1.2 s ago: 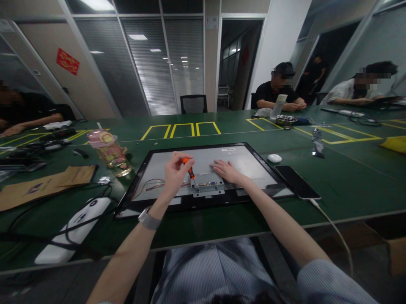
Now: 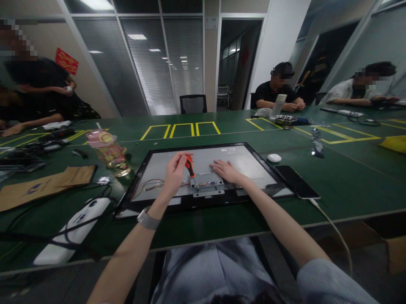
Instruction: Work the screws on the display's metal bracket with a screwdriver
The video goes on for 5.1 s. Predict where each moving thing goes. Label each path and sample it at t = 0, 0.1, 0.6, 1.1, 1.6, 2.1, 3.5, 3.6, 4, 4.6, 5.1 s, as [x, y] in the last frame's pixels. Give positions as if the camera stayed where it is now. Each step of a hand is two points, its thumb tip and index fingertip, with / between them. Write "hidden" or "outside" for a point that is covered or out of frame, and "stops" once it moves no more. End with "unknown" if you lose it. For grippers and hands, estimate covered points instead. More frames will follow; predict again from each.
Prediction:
left hand: [186, 156]/[192, 156] [185, 155]/[192, 155] [186, 156]/[192, 152] [190, 158]/[194, 154] [186, 157]/[193, 153] [188, 158]/[193, 153] [194, 161]/[191, 159] [192, 160]/[192, 157] [191, 159]/[194, 157] [188, 158]/[192, 153] [187, 157]/[193, 152]

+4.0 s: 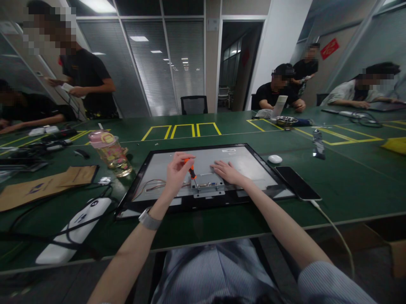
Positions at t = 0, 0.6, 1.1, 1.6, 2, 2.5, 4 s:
orange and black screwdriver: [192, 172] [192, 172] [192, 170] [194, 171] [194, 171] [193, 170] [208, 174]
left hand: [191, 160]/[194, 158] [189, 159]/[193, 154] [188, 158]/[193, 153] [192, 160]/[195, 152] [193, 161]/[197, 153] [194, 162]/[193, 154] [208, 169]/[204, 163]

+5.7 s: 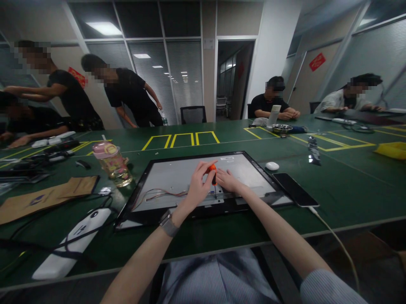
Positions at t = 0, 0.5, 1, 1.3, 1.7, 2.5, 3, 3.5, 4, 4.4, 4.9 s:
left hand: [214, 171]/[218, 162] [205, 167]/[210, 161] [217, 170]/[222, 166] [209, 168]/[211, 165] stops

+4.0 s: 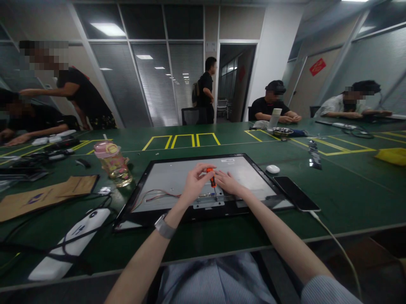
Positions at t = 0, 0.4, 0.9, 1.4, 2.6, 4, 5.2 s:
right hand: [214, 180]/[210, 176] [215, 180]/[210, 176] [214, 180]/[210, 176] [214, 180]/[210, 176] [214, 180]/[210, 176] [220, 198]/[212, 184] [221, 199]/[212, 185]

